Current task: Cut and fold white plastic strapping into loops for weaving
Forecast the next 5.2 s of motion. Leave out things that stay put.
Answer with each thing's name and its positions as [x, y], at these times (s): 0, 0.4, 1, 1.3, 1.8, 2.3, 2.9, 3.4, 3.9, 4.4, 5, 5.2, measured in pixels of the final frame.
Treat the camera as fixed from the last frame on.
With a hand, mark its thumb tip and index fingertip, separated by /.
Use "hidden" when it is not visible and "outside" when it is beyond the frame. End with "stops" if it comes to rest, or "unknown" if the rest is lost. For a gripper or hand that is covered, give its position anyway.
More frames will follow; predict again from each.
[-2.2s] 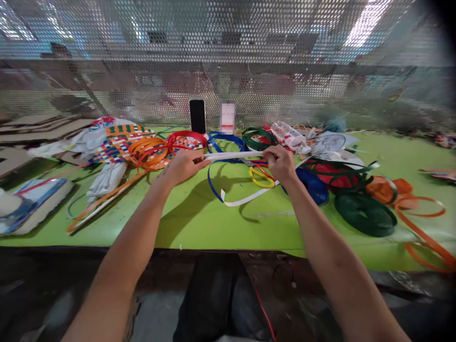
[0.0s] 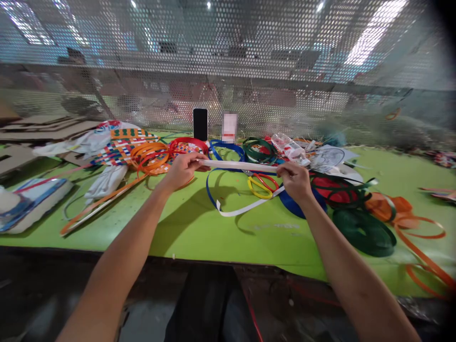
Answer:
folded white plastic strap: [239, 166] [240, 165] [240, 165] [243, 165] [247, 172] [248, 173] [245, 169] [247, 168] [247, 168] [246, 167] stops
left hand: [209, 162]/[208, 162] [208, 160]/[207, 161] [206, 159]/[207, 160] [207, 164]/[206, 162] [219, 182]/[215, 178] [215, 183]/[219, 179] [212, 166]/[207, 168] [214, 170]/[209, 171] [215, 171]/[211, 173] [212, 165]/[211, 167] stops

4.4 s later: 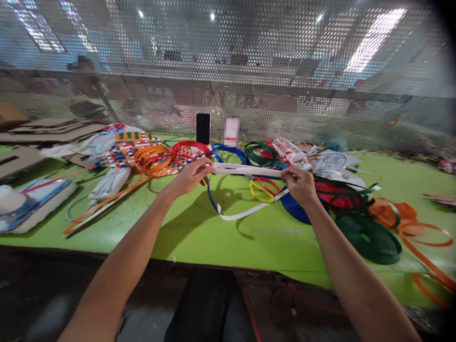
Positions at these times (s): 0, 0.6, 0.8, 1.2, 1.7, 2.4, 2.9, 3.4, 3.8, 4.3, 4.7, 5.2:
folded white plastic strap: [248, 170] [247, 168] [247, 167] [245, 167] [245, 167] [246, 167] [242, 166] [241, 175] [227, 169] [228, 165] [230, 164] [237, 163]
left hand: [214, 168]/[213, 170] [212, 167]/[210, 169] [212, 167]/[210, 168] [211, 165]/[208, 162] [210, 165]/[207, 165] [209, 163]/[206, 164] [202, 157]/[199, 159] [205, 159]/[204, 162] [202, 159]/[205, 161] [194, 156]/[193, 156] [196, 156]/[193, 157] [203, 161]/[199, 161]
right hand: [283, 172]/[280, 178] [282, 173]/[280, 178] [283, 172]/[282, 179] [283, 173]/[282, 179] [285, 172]/[282, 179] [289, 171]/[283, 175] [277, 174]/[274, 175] [276, 162]/[269, 161] [235, 178]/[228, 178] [257, 175]/[255, 176] [261, 172]/[260, 172] [269, 166]/[271, 161]

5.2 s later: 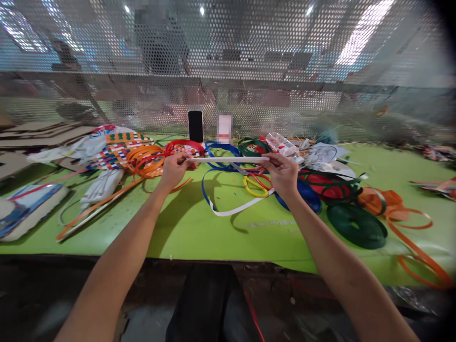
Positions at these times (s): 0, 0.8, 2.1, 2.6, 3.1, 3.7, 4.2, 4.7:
folded white plastic strap: [229, 160] [228, 169] [225, 227] [232, 227] [226, 227] [225, 227] [221, 229] [218, 228]
left hand: [196, 159]/[193, 160] [202, 169]/[199, 152] [238, 178]/[234, 187] [240, 174]/[240, 185] [242, 177]/[243, 186] [240, 176]/[240, 189] [241, 176]/[239, 191] [244, 179]/[242, 193]
right hand: [260, 161]/[262, 156] [251, 168]/[250, 168] [237, 177]/[237, 173] [237, 178]/[237, 172] [240, 178]/[239, 173] [239, 176]/[238, 173] [241, 175]/[238, 175] [243, 178]/[241, 174]

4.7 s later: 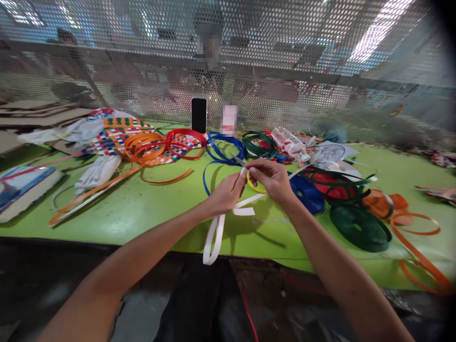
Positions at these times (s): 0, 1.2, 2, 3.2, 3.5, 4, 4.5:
folded white plastic strap: [219, 222] [209, 136] [202, 124] [212, 145] [211, 146] [219, 137] [212, 137]
left hand: [249, 172]/[245, 187] [184, 12]/[195, 58] [190, 76]/[183, 83] [200, 110]/[194, 114] [198, 109]/[192, 113] [189, 92]/[187, 100] [187, 58]/[191, 81]
right hand: [248, 171]/[246, 168] [186, 108]/[211, 141] [203, 136]/[208, 148] [216, 159]/[223, 170] [215, 163]/[219, 174] [236, 155]/[234, 166] [218, 168]/[217, 159]

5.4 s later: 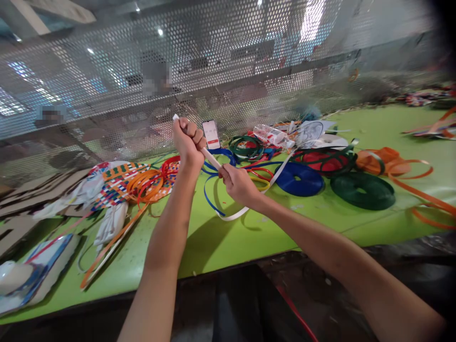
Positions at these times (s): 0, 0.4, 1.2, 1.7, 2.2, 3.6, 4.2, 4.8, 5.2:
folded white plastic strap: [209, 158] [197, 156] [193, 161] [207, 166] [196, 162] [217, 169] [201, 167] [205, 167] [205, 167]
left hand: [180, 117]/[183, 130] [152, 105]/[163, 121] [148, 103]/[154, 121] [178, 107]/[185, 121] [161, 115]/[162, 126] [208, 125]/[207, 137] [177, 133]/[174, 140] [176, 134]/[176, 140] [177, 136]/[177, 143]
right hand: [220, 172]/[220, 178] [214, 176]/[216, 183] [205, 194]/[211, 174] [207, 192]/[210, 174] [210, 186]/[212, 192] [214, 174]/[217, 183] [209, 179]/[216, 193] [217, 180]/[220, 187] [217, 179]/[222, 187]

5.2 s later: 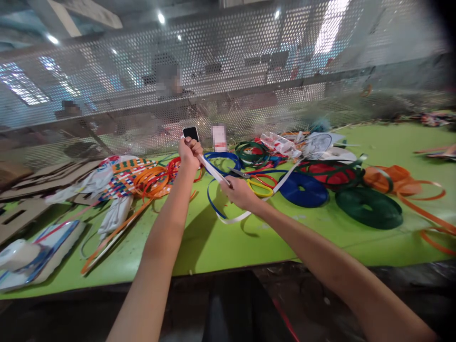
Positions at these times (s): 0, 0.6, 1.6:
folded white plastic strap: [211, 169] [218, 155] [227, 138]
left hand: [187, 137]/[186, 143] [199, 135]/[187, 123] [222, 152]/[225, 156]
right hand: [221, 182]/[225, 189] [235, 175]/[235, 176] [258, 157]/[257, 152]

